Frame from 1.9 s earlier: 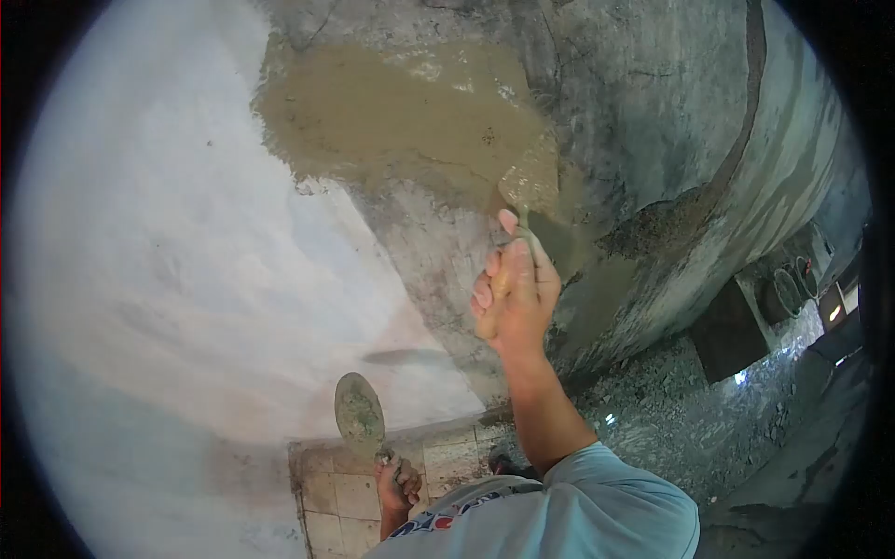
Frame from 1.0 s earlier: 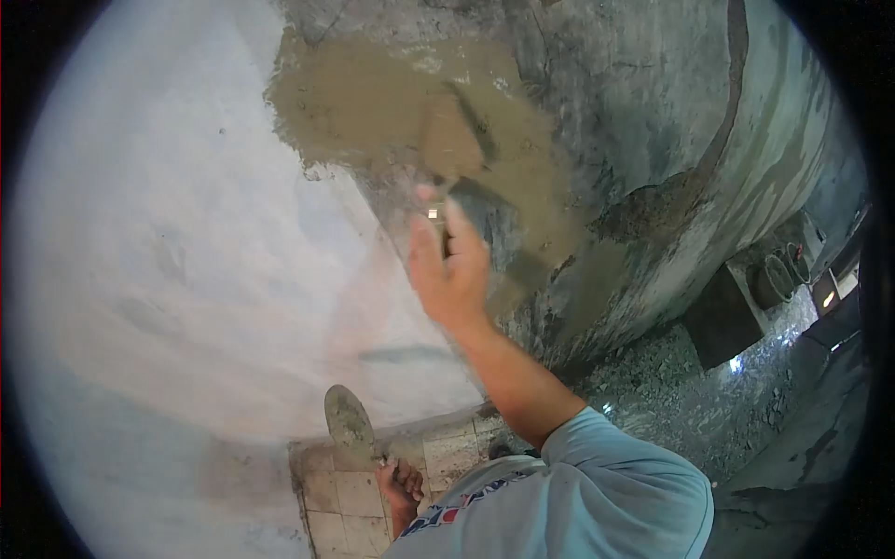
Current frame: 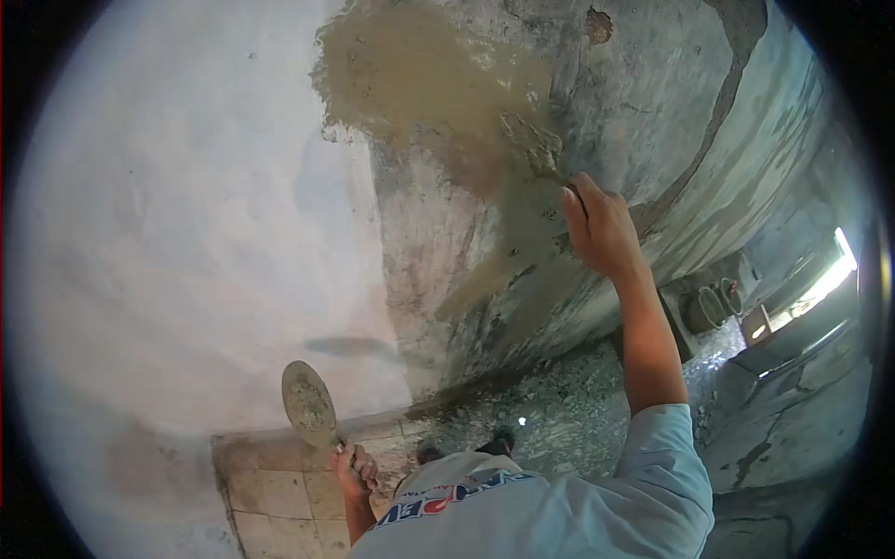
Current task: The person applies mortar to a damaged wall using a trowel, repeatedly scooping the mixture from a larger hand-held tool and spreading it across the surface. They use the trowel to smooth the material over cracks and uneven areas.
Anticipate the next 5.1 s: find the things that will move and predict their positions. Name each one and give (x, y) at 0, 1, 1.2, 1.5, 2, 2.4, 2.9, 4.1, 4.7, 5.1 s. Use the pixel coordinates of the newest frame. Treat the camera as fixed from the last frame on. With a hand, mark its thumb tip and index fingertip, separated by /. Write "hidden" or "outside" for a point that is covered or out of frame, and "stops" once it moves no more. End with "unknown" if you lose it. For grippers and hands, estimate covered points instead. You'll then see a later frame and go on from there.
small pointed trowel: (536, 145) (477, 113) (395, 14) (454, 158) (404, 158) (439, 62) (545, 227) (466, 41) (549, 181) (522, 143)
large oval-bladed trowel: (309, 404) (328, 404) (329, 409) (321, 417) (331, 408) (338, 406) (340, 406) (351, 399) (344, 403) (355, 413)
left hand: (348, 442)/(349, 456) (366, 444)/(368, 459) (368, 447)/(369, 459) (361, 450)/(365, 463) (369, 445)/(369, 459) (374, 446)/(374, 457) (376, 450)/(373, 459) (383, 441)/(382, 450) (378, 445)/(377, 453) (388, 454)/(386, 462)
right hand: (564, 191)/(574, 196) (546, 127)/(549, 100) (461, 27)/(466, 1) (503, 165)/(519, 157) (474, 156)/(485, 141) (508, 62)/(515, 45) (585, 225)/(582, 210) (535, 43)/(560, 32) (594, 193)/(598, 184) (581, 168)/(584, 150)

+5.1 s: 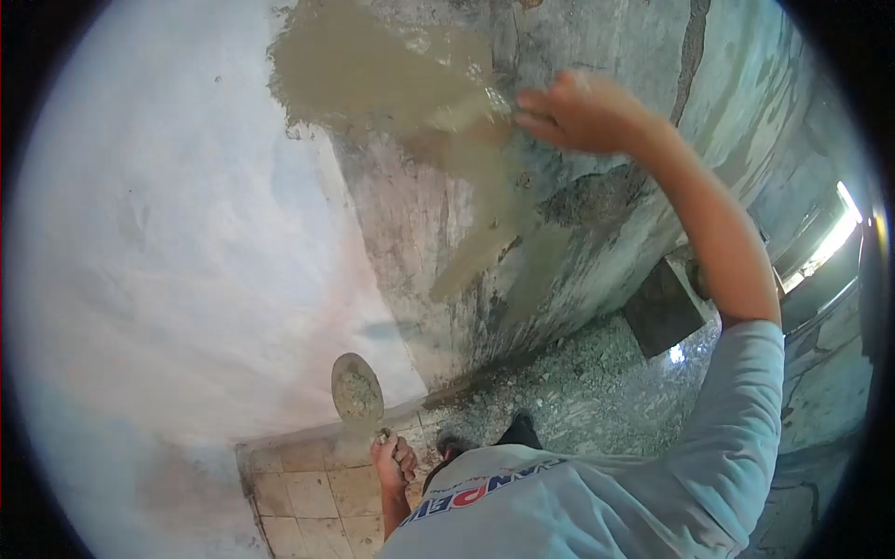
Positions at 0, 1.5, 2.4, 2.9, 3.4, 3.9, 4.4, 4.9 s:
small pointed trowel: (468, 113) (467, 156) (522, 223) (607, 332) (649, 399) (631, 384) (632, 393) (616, 412)
large oval-bladed trowel: (358, 395) (356, 394) (372, 417) (484, 426) (643, 357) (660, 357) (666, 368) (666, 361)
left hand: (392, 434)/(391, 442) (390, 434)/(390, 447) (411, 454)/(410, 463) (518, 456)/(523, 462) (638, 404)/(628, 398) (664, 396)/(622, 375) (663, 409)/(625, 379) (648, 405)/(622, 411)
right hand: (527, 126)/(530, 110) (498, 176)/(504, 166) (556, 239)/(558, 223) (630, 431)/(631, 425) (639, 425)/(638, 412) (646, 395)/(636, 398) (650, 401)/(645, 393) (641, 388)/(642, 386)

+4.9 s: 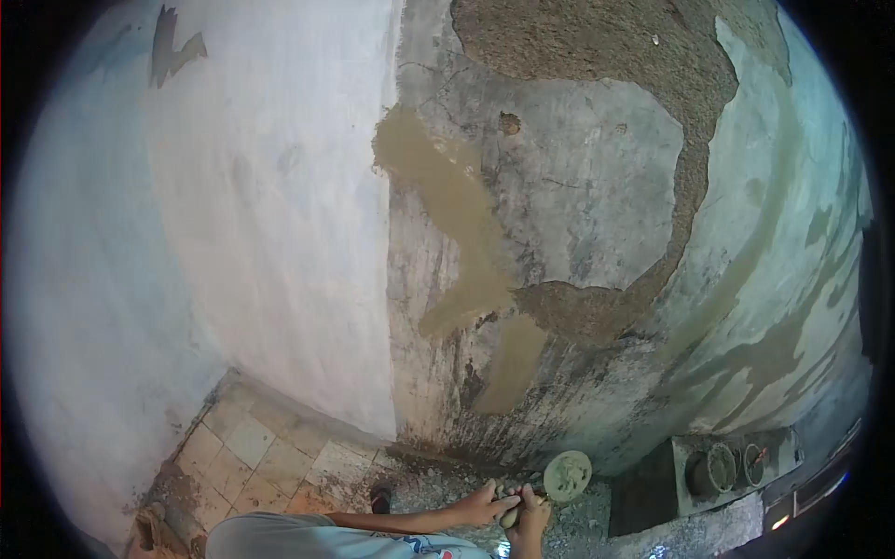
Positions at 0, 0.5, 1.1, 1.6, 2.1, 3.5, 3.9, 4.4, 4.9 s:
small pointed trowel: (489, 492) (518, 511) (512, 506) (497, 512) (490, 509) (402, 342) (435, 322) (477, 287) (507, 291)
large oval-bladed trowel: (566, 477) (575, 485) (568, 478) (548, 478) (541, 473) (383, 340) (334, 314) (324, 323) (326, 316)
left hand: (518, 498)/(497, 498) (476, 433)/(488, 399) (607, 527)/(659, 491) (576, 498)/(593, 474) outside/(296, 557) (354, 369)/(356, 389) (314, 348)/(317, 360) (310, 367)/(310, 362) (310, 349)/(311, 357)
right hand: (527, 487)/(530, 489) (541, 494)/(542, 497) (536, 489)/(534, 493) (515, 495)/(514, 498) (512, 489)/(513, 490) (375, 364)/(376, 365) (409, 349)/(411, 351) (466, 309)/(460, 310) (499, 309)/(493, 311)

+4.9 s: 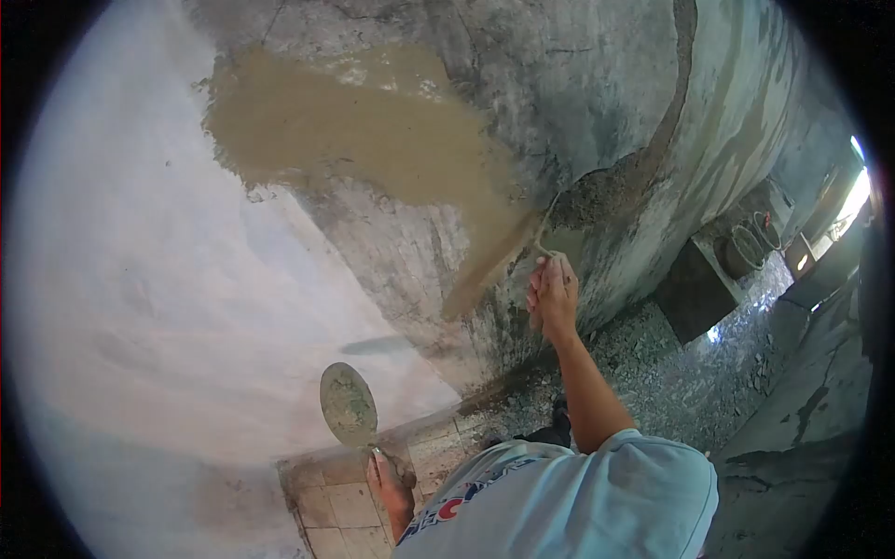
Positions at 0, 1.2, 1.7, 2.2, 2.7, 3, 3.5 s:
small pointed trowel: (543, 228) (377, 195) (366, 202) (301, 88) (345, 189) (311, 128) (270, 46)
large oval-bladed trowel: (348, 405) (343, 416) (327, 426) (332, 419) (340, 422) (333, 424) (342, 415)
right hand: (551, 258)/(540, 262) (440, 238)/(433, 219) (424, 228)/(422, 204) (380, 79)/(370, 53) (422, 161)/(408, 150) (386, 114)/(377, 94) (327, 5)/outside

